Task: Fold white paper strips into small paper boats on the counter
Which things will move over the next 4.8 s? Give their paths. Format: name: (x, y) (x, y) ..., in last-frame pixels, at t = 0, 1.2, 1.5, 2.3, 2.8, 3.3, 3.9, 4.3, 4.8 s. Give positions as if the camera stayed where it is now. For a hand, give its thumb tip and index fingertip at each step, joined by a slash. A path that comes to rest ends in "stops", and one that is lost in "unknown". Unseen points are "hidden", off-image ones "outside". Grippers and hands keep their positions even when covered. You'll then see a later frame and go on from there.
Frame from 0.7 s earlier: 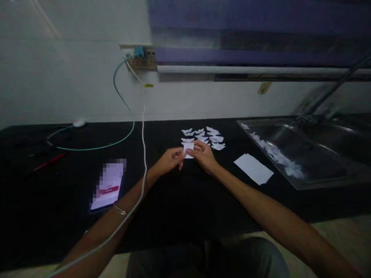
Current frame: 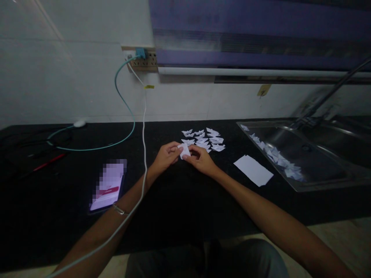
left hand: (185, 149)/(183, 150) (185, 149)/(184, 148) (185, 148)/(182, 150) (183, 146)/(176, 140) (185, 147)/(180, 156) stops
right hand: (183, 156)/(183, 155) (188, 149)/(187, 147) (189, 150)/(189, 149) (187, 152)/(192, 148) (185, 153)/(188, 150) (184, 155)/(185, 148) (187, 151)/(186, 150) (187, 153)/(186, 152) (188, 150)/(186, 155)

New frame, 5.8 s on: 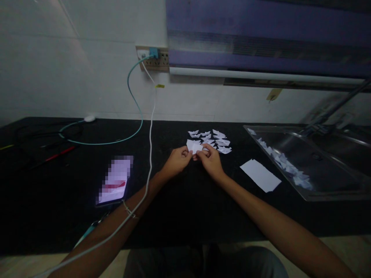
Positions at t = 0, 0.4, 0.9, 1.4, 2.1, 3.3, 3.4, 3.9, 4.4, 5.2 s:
folded white paper: (194, 147) (193, 146) (192, 146) (192, 145) (196, 146) (190, 152) (191, 155) (195, 154) (190, 148) (189, 146)
left hand: (193, 152)/(191, 158) (193, 148)/(192, 161) (192, 149)/(190, 160) (192, 149)/(190, 159) (194, 151)/(192, 160) (193, 147)/(186, 154) (195, 149)/(191, 156) (198, 156)/(190, 168) (196, 149)/(193, 159) (193, 149)/(193, 154)
right hand: (196, 151)/(198, 150) (197, 148)/(200, 152) (198, 150)/(194, 142) (197, 153)/(192, 140) (198, 149)/(200, 145) (195, 150)/(196, 147) (194, 151)/(195, 147) (196, 150)/(193, 145) (194, 157)/(189, 147) (192, 158)/(185, 149)

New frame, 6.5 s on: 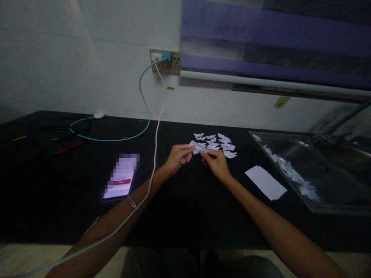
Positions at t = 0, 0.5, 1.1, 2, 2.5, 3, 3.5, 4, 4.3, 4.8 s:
left hand: (196, 146)/(191, 157) (196, 146)/(195, 152) (195, 146)/(195, 145) (194, 146)/(193, 142) (204, 153)/(200, 157) (195, 144)/(194, 160) (201, 147)/(202, 152) (199, 150)/(197, 155) (200, 154)/(198, 158) (203, 157)/(199, 159)
right hand: (201, 151)/(203, 162) (203, 150)/(199, 152) (205, 147)/(203, 147) (205, 147)/(207, 145) (204, 149)/(206, 147) (201, 155)/(200, 153) (202, 155)/(199, 154) (200, 156)/(198, 154) stops

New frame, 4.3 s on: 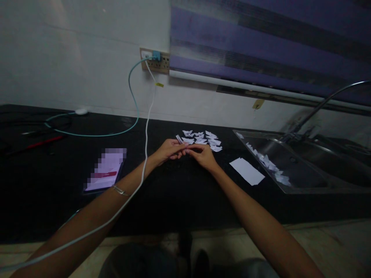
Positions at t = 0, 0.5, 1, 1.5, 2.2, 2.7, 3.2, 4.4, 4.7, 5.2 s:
folded white paper: (181, 142) (183, 143) (188, 142) (184, 138) (189, 138) (188, 140) (188, 140) (190, 150) (190, 149) (190, 146)
left hand: (189, 145)/(186, 150) (191, 148)/(188, 151) (189, 149)/(187, 150) (189, 141)/(185, 146) (188, 137)/(186, 143) (185, 135)/(188, 136) (182, 138)/(183, 139) (189, 145)/(186, 150) (191, 145)/(185, 153) (189, 143)/(189, 146)
right hand: (187, 151)/(184, 149) (189, 150)/(186, 149) (190, 148)/(188, 151) (191, 143)/(190, 145) (191, 143)/(191, 146) (194, 144)/(191, 146) (195, 144)/(190, 143) (189, 147)/(189, 145) stops

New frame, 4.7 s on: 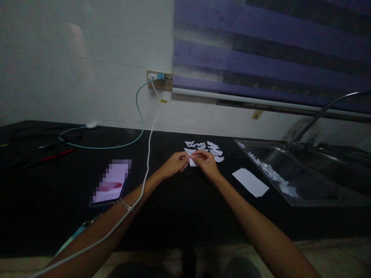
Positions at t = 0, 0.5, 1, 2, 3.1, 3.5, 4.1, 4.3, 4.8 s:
left hand: (193, 157)/(187, 165) (191, 155)/(191, 157) (190, 152)/(188, 157) (193, 157)/(191, 161) (188, 159)/(182, 165) (191, 161)/(184, 166) (192, 154)/(187, 167) stops

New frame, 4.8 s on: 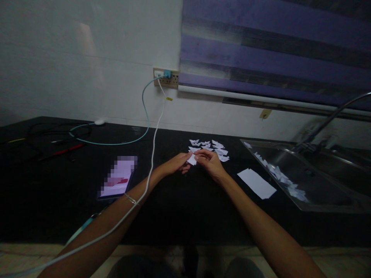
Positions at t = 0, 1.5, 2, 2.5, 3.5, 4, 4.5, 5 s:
folded white paper: (192, 159) (195, 153) stops
left hand: (194, 153)/(190, 167) (195, 154)/(194, 155) (195, 153)/(194, 154) (195, 152)/(194, 151) (195, 153)/(195, 159) (195, 151)/(194, 151) (194, 151)/(194, 149) (193, 151)/(195, 152)

